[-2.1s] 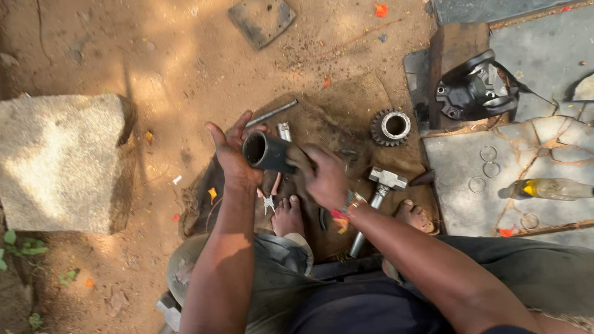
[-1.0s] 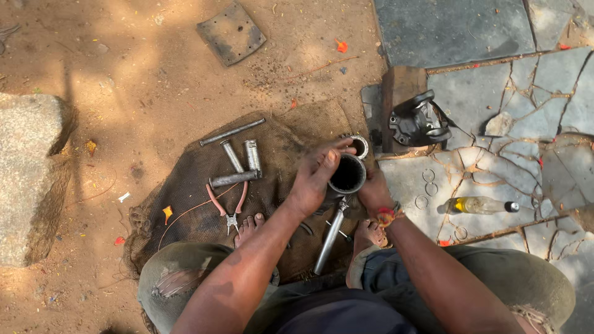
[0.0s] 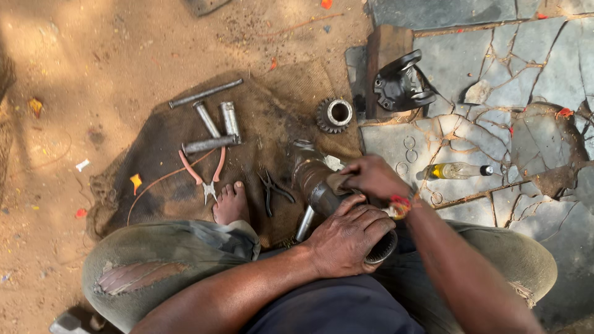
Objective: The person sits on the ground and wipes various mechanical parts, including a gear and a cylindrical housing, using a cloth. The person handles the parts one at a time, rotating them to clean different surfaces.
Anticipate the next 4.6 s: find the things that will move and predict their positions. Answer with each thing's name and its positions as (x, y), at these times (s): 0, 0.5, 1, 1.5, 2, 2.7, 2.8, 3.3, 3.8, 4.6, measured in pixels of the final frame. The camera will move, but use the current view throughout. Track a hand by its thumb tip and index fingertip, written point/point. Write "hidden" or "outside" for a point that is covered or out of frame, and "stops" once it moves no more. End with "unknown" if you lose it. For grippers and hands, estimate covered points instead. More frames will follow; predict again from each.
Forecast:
dark cylindrical metal housing: (332, 199) (339, 192) (347, 146) (328, 150) (316, 156) (340, 167) (337, 167) (326, 169) (313, 148) (342, 151)
brown wiping cloth: (340, 182) (358, 169) (335, 199) (352, 155) (334, 115) (281, 183) (286, 203) (298, 207) (303, 194) (412, 183)
left hand: (376, 267)/(393, 223) (370, 235)/(378, 186) (360, 170)/(351, 121) (334, 129)/(305, 79) (310, 108)/(316, 109) (298, 217)/(301, 203) (295, 241)/(297, 229) (321, 182)/(304, 127) (330, 169)/(314, 127) (352, 177)/(337, 131)
right hand: (344, 184)/(341, 176) (353, 175)/(348, 163) (353, 178)/(343, 176) (349, 98)/(332, 102) (328, 147)/(331, 116) (324, 181)/(341, 137) (323, 181)/(341, 139) (317, 199)/(332, 132) (301, 214)/(298, 194) (457, 173)/(448, 184)

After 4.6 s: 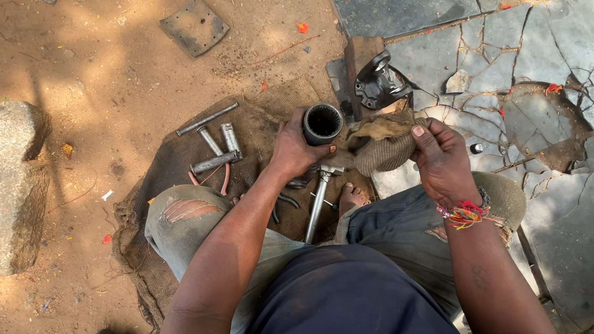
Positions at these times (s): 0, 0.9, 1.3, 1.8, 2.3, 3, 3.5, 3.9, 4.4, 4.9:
brown wiping cloth: (382, 142) (321, 127) (329, 117) (313, 138) (363, 70) (360, 113) (327, 110) (383, 85) (405, 24) (329, 112)
left hand: (333, 149)/(314, 112) (335, 157)/(314, 112) (332, 154)/(311, 116) (335, 158)/(321, 130) (334, 156)/(318, 121) (334, 157)/(319, 118) (322, 153)/(311, 124) (327, 152)/(311, 119) (325, 157)/(307, 120) (326, 156)/(310, 116)
right hand: (415, 124)/(411, 136) (337, 127)/(319, 100) (344, 93)/(327, 83) (334, 126)/(305, 113) (393, 83)/(384, 59) (375, 126)/(363, 97) (347, 119)/(345, 86) (391, 88)/(399, 62) (390, 46)/(401, 27) (349, 104)/(351, 90)

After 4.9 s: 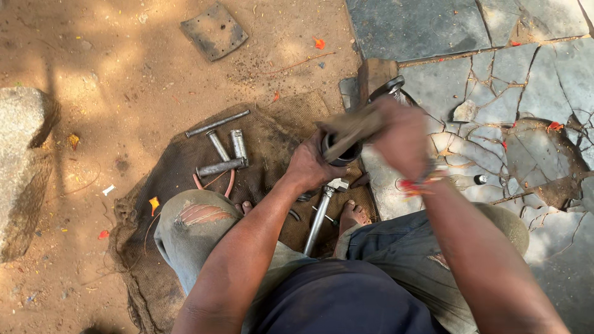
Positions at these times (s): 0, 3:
dark cylindrical metal housing: (341, 148) (320, 150)
left hand: (345, 172)/(331, 132) (323, 177)/(308, 143)

